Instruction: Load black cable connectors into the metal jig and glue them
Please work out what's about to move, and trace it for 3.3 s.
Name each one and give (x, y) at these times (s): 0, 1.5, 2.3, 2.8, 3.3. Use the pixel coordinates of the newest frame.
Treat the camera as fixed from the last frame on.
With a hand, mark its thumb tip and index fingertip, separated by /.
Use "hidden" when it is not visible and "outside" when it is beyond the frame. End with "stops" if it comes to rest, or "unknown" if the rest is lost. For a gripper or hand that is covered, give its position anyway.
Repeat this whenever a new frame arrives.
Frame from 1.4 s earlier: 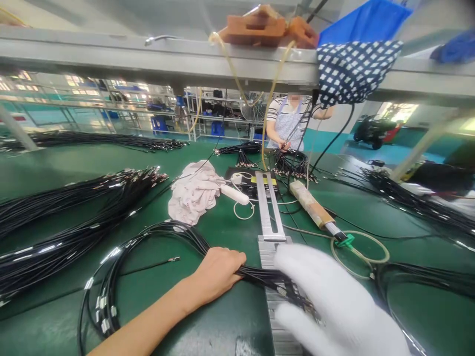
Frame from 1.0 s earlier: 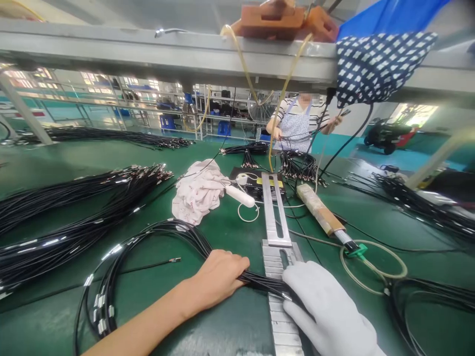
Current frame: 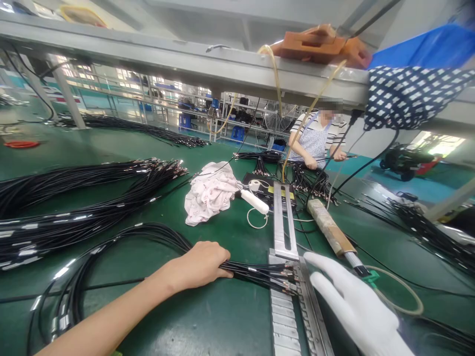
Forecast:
bundle of black cables: (160, 234) (190, 236) stops
black cable with metal connector: hidden (271, 260) (276, 265) (278, 272) (279, 273)
left hand: (227, 275)/(218, 274) (262, 255)/(257, 264) (267, 259)/(263, 269) (271, 270)/(272, 277) (269, 269)/(271, 276)
right hand: (312, 274)/(305, 258) (313, 279)/(293, 277) (305, 275)/(294, 284) (303, 275)/(292, 286) (302, 275)/(294, 289)

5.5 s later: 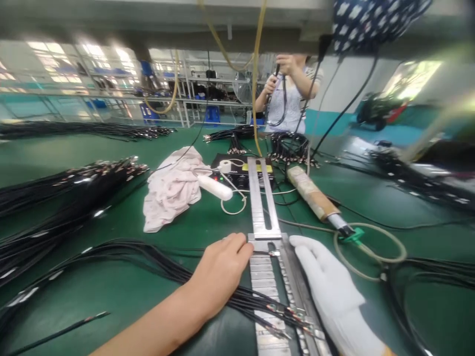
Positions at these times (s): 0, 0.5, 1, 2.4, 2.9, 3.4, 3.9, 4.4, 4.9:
left hand: (244, 246)/(245, 260) (242, 246)/(246, 253) (246, 249)/(251, 257) (248, 251)/(259, 258) (237, 269)/(254, 260) (244, 276)/(243, 292) (242, 252)/(246, 262) (243, 245)/(238, 262) (243, 241)/(235, 257)
right hand: (297, 245)/(288, 242) (298, 245)/(289, 241) (292, 250)/(285, 243) (272, 243)/(277, 225) (271, 244)/(274, 220) (278, 229)/(275, 221) (283, 223)/(277, 217) (282, 225)/(276, 219) (280, 238)/(281, 250)

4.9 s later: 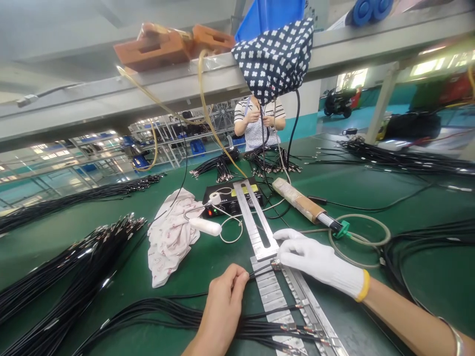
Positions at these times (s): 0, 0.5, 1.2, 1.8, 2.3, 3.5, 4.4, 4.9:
left hand: (247, 270)/(244, 289) (253, 277)/(256, 287) (249, 280)/(255, 291) (253, 281)/(258, 295) (252, 281)/(262, 288) (252, 286)/(260, 296) (253, 282)/(261, 290) (252, 282)/(258, 286)
right hand: (279, 256)/(284, 267) (278, 257)/(284, 273) (278, 245)/(276, 256) (277, 249)/(276, 257) (275, 271)/(267, 240) (284, 234)/(284, 246) (278, 259)/(291, 267) (277, 258)/(291, 266)

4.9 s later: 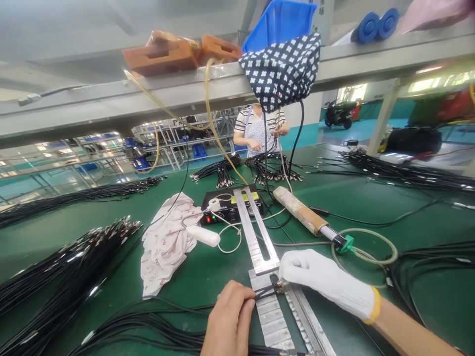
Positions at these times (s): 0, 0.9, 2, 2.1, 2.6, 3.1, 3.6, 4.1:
black cable with metal connector: (262, 295) (265, 305) (269, 304) (268, 304) (269, 302) (265, 307) stops
black cable with metal connector: hidden hidden hidden hidden hidden (266, 333) (262, 308) (266, 314)
left hand: (250, 298)/(257, 304) (243, 311)/(260, 306) (253, 306)/(269, 310) (252, 307)/(268, 309) (248, 325)/(270, 310) (260, 335)/(256, 341) (251, 309)/(252, 322) (257, 310)/(260, 324)
right hand: (279, 274)/(293, 283) (294, 241)/(285, 250) (283, 293)/(273, 258) (281, 292)/(272, 258) (281, 291)/(271, 251) (280, 260)/(277, 247) (287, 280)/(299, 298) (303, 304)/(309, 317)

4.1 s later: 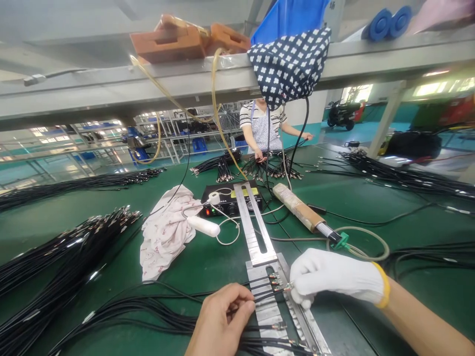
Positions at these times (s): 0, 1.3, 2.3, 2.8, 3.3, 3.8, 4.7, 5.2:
black cable with metal connector: hidden hidden hidden hidden (267, 334) (263, 309) (266, 309) (268, 310)
left hand: (252, 298)/(254, 310) (239, 301)/(251, 307) (247, 312)/(259, 308) (241, 323)/(257, 321) (253, 325)/(259, 342) (244, 310)/(255, 317) (251, 311)/(263, 317) (253, 310)/(262, 313)
right hand: (296, 293)/(301, 305) (284, 245)/(283, 261) (281, 290)/(269, 251) (276, 288)/(269, 251) (284, 256)/(279, 245) (292, 266)/(288, 267) (288, 272)/(283, 280) (295, 259)/(289, 260)

